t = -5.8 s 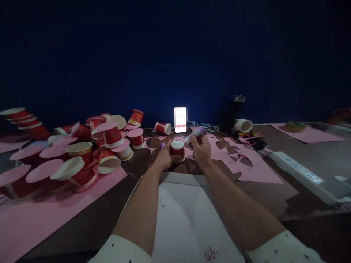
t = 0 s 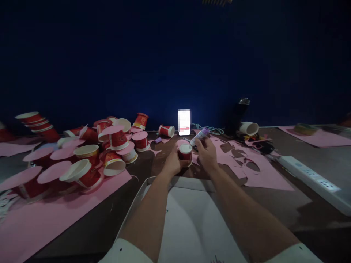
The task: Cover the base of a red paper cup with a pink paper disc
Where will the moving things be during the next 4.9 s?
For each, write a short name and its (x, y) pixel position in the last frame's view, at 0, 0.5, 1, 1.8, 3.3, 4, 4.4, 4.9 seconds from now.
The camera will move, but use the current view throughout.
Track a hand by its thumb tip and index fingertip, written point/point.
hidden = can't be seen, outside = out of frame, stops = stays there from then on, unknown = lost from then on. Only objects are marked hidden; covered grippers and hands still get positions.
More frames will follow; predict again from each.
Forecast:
red paper cup: (185, 154) (185, 154) (185, 154) (184, 155) (184, 155) (181, 145) (177, 140) (177, 140)
glue stick: (199, 137) (198, 137) (198, 137) (207, 139) (201, 143) (192, 144) (193, 141) (199, 142)
purple glue cap: (159, 140) (159, 140) (159, 140) (159, 140) (154, 146) (157, 145) (163, 144) (179, 154)
right hand: (197, 138)/(196, 136) (195, 140)/(195, 137) (195, 140)/(195, 137) (204, 137)/(202, 141) (200, 139)/(199, 144) (192, 142)/(190, 145) (190, 140)/(189, 144) (197, 139)/(196, 143)

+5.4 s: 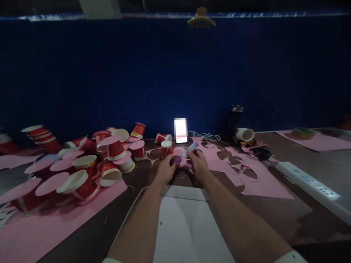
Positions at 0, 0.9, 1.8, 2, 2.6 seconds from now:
glue stick: (191, 149) (184, 152) (181, 155) (183, 153) (220, 148)
purple glue cap: (178, 161) (177, 160) (175, 161) (176, 160) (210, 144)
left hand: (178, 163)/(178, 156) (179, 164)/(178, 157) (179, 164)/(179, 160) (179, 163)/(179, 158) (161, 156)/(161, 152)
right hand: (188, 149)/(188, 151) (183, 153)/(184, 151) (179, 157)/(180, 157) (180, 156)/(181, 156) (201, 147)/(199, 149)

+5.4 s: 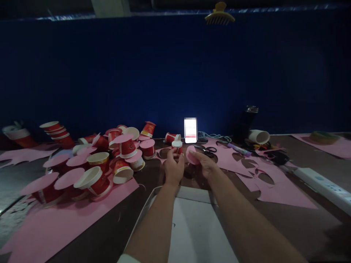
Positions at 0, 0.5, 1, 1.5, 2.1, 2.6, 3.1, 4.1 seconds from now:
red paper cup: (177, 148) (177, 148) (177, 150) (178, 150) (187, 162) (186, 165) stops
pink paper disc: (192, 154) (186, 152) (196, 147) (198, 145) (195, 149) (190, 152) (190, 154) (185, 151)
left hand: (181, 154)/(176, 149) (183, 153)/(177, 149) (177, 154)/(163, 146) (184, 150)/(172, 142) (194, 163)/(182, 150) (179, 149)/(180, 156) (179, 150)/(179, 154) (179, 149)/(175, 155)
right hand: (188, 151)/(187, 153) (195, 148)/(189, 151) (201, 149)/(202, 149) (203, 148)/(203, 148) (200, 147)/(199, 146) (194, 149)/(193, 147) (193, 149)/(194, 148) (213, 141)/(204, 143)

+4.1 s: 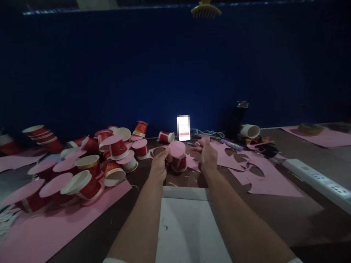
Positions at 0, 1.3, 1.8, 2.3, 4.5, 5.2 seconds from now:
right hand: (205, 138)/(196, 140) (184, 148)/(188, 155) (184, 150)/(188, 156) (184, 151)/(188, 157) (189, 144)/(188, 145) (183, 148)/(180, 147)

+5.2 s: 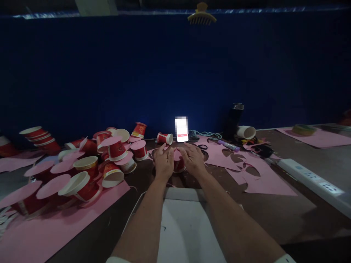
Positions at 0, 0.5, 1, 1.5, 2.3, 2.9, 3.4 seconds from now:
left hand: (172, 150)/(175, 148) (173, 150)/(175, 148) (173, 150)/(174, 149) (171, 151)/(174, 149) (172, 153)/(174, 149) (172, 152)/(174, 148) (179, 155)/(172, 143)
right hand: (181, 149)/(178, 148) (181, 150)/(178, 149) (180, 149)/(178, 150) (182, 149)/(178, 149) (182, 151)/(178, 148) (182, 149)/(178, 145) (181, 151)/(187, 142)

